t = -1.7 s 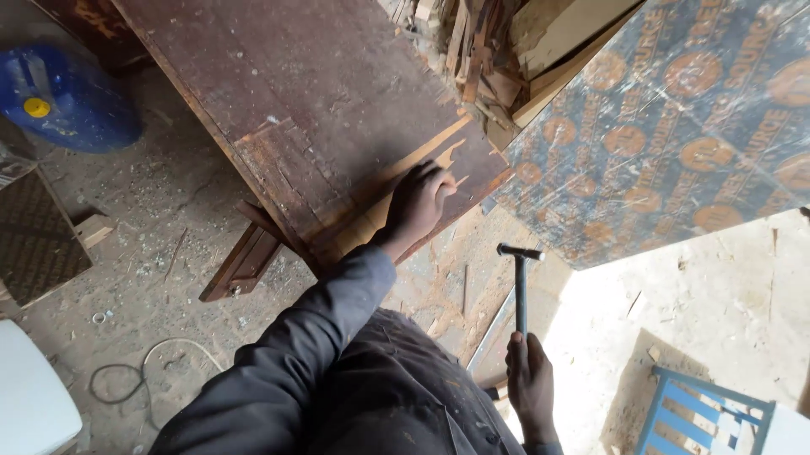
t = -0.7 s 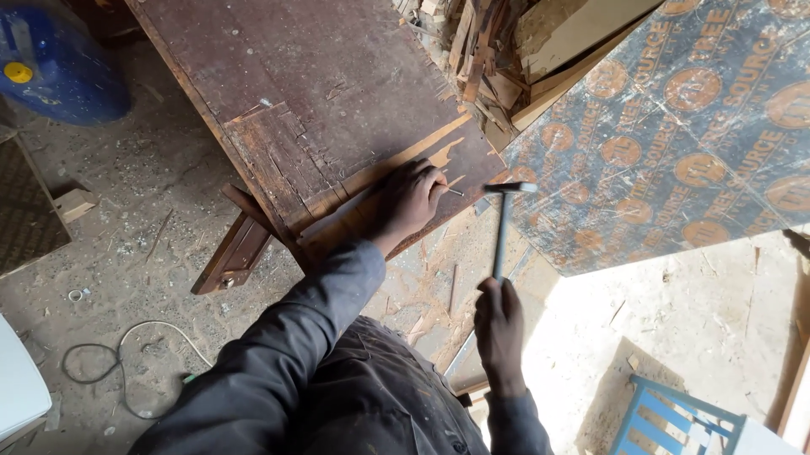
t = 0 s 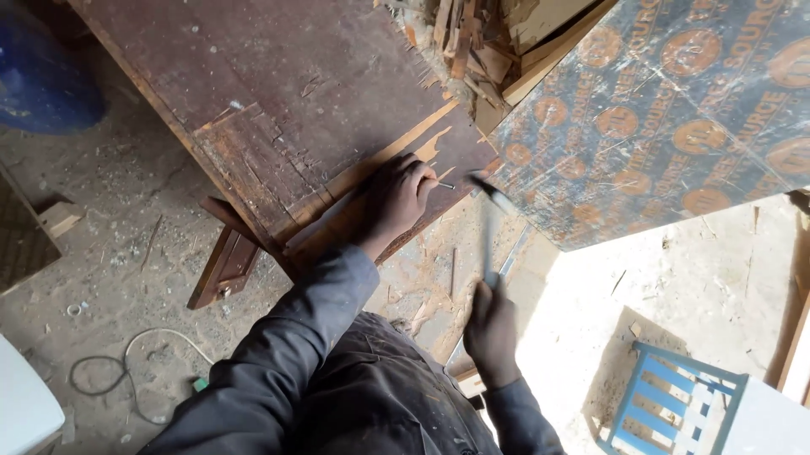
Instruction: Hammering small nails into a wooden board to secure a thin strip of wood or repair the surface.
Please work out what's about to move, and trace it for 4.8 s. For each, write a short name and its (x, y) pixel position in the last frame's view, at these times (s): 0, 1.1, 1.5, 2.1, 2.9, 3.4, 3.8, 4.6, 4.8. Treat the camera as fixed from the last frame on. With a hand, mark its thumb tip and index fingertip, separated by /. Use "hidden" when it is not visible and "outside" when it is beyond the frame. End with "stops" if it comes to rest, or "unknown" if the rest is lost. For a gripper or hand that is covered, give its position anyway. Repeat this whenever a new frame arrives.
metal hammer: (489, 230) (551, 330) (560, 248) (555, 227) (525, 178) (527, 188) (569, 233) (591, 237) (595, 221)
steel nail: (444, 185) (481, 162) (485, 146) (485, 140) (487, 137) (484, 137) (483, 132) (483, 140) (515, 146)
left hand: (434, 175)/(428, 183) (461, 158)/(461, 165) (476, 141)/(469, 144) (478, 139)/(472, 140) (482, 137)/(475, 138) (484, 136)/(474, 135) (482, 140)/(480, 142) (464, 146)/(470, 145) (496, 148)/(501, 145)
right hand: (490, 290)/(484, 312) (538, 362)/(535, 391) (548, 281)/(541, 308) (546, 263)/(532, 289) (539, 224)/(530, 255) (530, 228)/(522, 256) (547, 270)/(540, 294) (570, 300)/(569, 304) (586, 278)/(585, 285)

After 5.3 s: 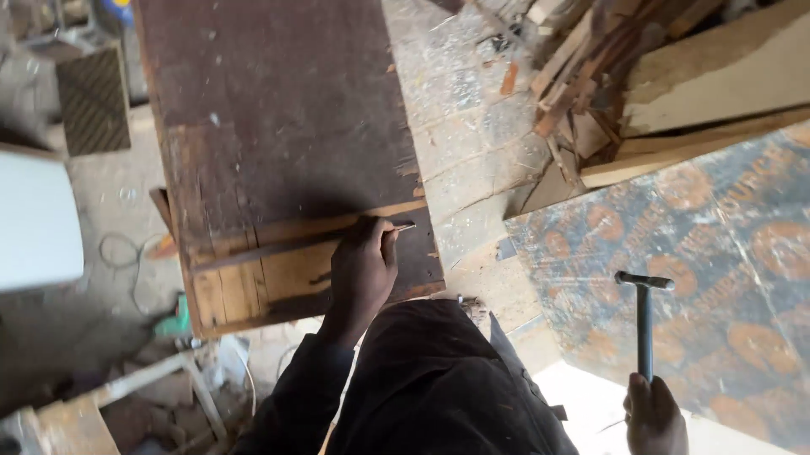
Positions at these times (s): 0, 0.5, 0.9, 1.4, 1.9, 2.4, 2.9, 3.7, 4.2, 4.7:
metal hammer: (644, 324) (533, 267) (474, 266) (510, 280) (519, 259) (524, 157) (531, 96) (503, 155) (471, 199) (482, 200)
steel nail: (404, 227) (412, 236) (403, 237) (393, 231) (383, 233) (412, 227) (410, 199) (407, 158) (400, 170) (403, 174)
left hand: (395, 229)/(393, 237) (400, 242)/(398, 248) (391, 239)/(389, 244) (383, 238)/(380, 242) (380, 239)/(377, 239) (405, 239)/(407, 244) (435, 234)/(436, 242) (398, 165)/(400, 168) (388, 175)/(391, 180) (390, 179)/(392, 180)
right hand: (640, 378)/(628, 410) (547, 320)/(555, 343) (486, 313)/(495, 331) (489, 333)/(489, 356) (501, 315)/(493, 348) (525, 217)/(531, 247) (550, 145)/(561, 184) (509, 199)/(508, 238) (477, 241)/(491, 269) (494, 250)/(507, 267)

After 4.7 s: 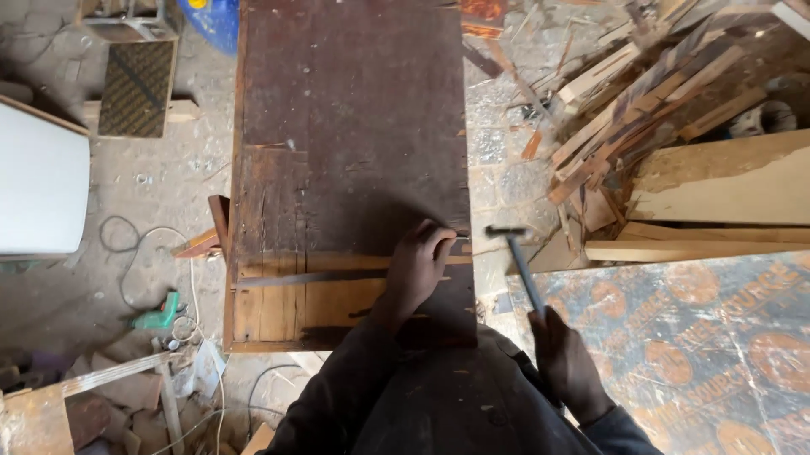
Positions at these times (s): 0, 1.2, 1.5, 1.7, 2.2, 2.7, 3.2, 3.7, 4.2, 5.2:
metal hammer: (524, 272) (540, 283) (508, 244) (513, 233) (520, 258) (538, 266) (510, 291) (502, 260) (440, 197) (500, 197)
steel nail: (461, 238) (453, 194) (451, 198) (446, 198) (452, 200) (459, 221) (381, 197) (401, 170) (406, 164) (402, 161)
left hand: (448, 239)/(449, 240) (436, 196)/(442, 205) (431, 197)/(435, 208) (430, 198)/(434, 208) (433, 201)/(438, 206) (449, 227)/(456, 227) (373, 193)/(370, 202) (389, 173)/(385, 182) (396, 171)/(394, 176) (393, 170)/(391, 174)
right hand: (531, 320)/(539, 338) (544, 329)/(543, 360) (508, 300)/(511, 321) (516, 291)/(509, 307) (524, 301)/(521, 329) (536, 308)/(535, 343) (505, 330)/(495, 368) (497, 303)/(492, 339) (445, 243)/(449, 274) (480, 250)/(467, 284)

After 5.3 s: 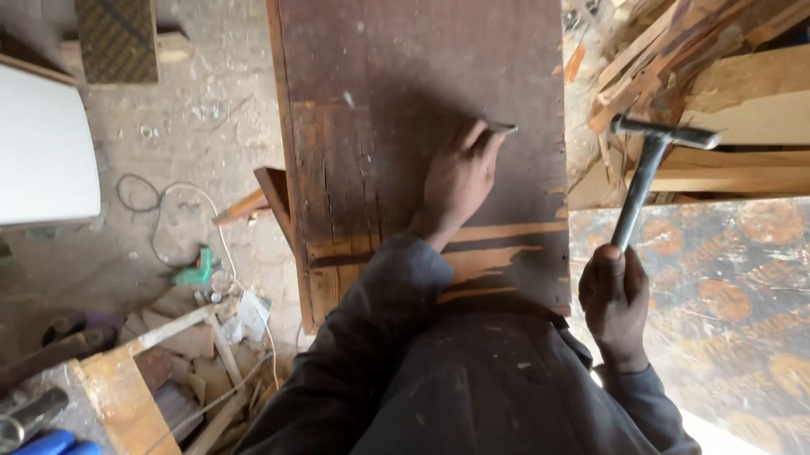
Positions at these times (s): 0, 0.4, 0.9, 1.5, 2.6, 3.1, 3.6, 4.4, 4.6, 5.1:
metal hammer: (639, 186) (649, 208) (643, 204) (559, 188) (518, 182) (593, 189) (605, 199) (439, 165) (430, 159) (470, 164)
steel nail: (505, 129) (502, 126) (468, 108) (450, 135) (447, 142) (496, 166) (365, 147) (362, 153) stops
left hand: (498, 140)/(501, 137) (493, 134)/(485, 129) (453, 113)/(454, 119) (440, 139)/(440, 137) (435, 139)/(436, 142) (477, 176)/(484, 173) (351, 154)/(353, 152) (348, 155)/(351, 156) stops
right hand: (620, 241)/(592, 276) (629, 256)/(600, 294) (623, 256)/(597, 296) (566, 247)/(551, 277) (542, 248)/(547, 255) (583, 255)/(557, 281) (590, 258)/(575, 295) (462, 222)/(469, 249) (450, 220)/(458, 249) (479, 222)/(475, 254)

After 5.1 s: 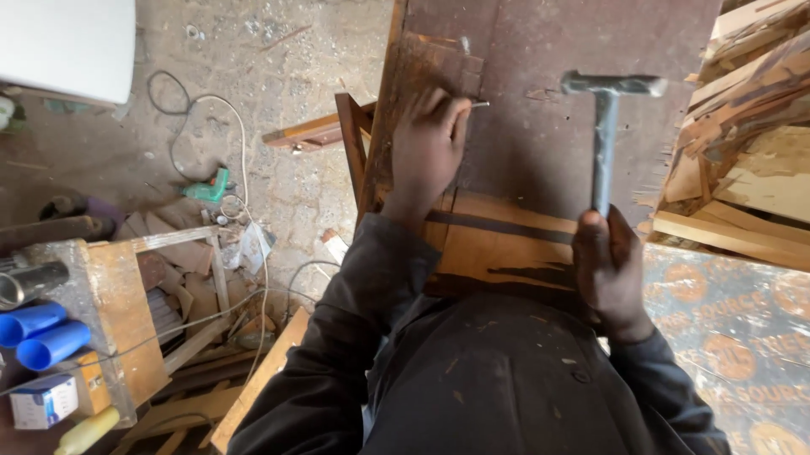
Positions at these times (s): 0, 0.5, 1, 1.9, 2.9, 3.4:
metal hammer: (604, 144) (632, 163) (538, 127) (531, 125) (657, 155) (672, 166)
steel nail: (478, 105) (467, 92) (466, 91) (468, 90) (450, 113) (388, 107)
left hand: (464, 105)/(465, 109) (451, 99)/(455, 96) (451, 96)/(454, 97) (452, 95)/(457, 95) (434, 121)/(439, 121) (369, 115)/(374, 109)
right hand: (594, 208)/(570, 240) (620, 222)/(592, 256) (544, 194)/(556, 220) (541, 187)/(542, 210) (622, 213)/(596, 238) (621, 229)/(595, 243)

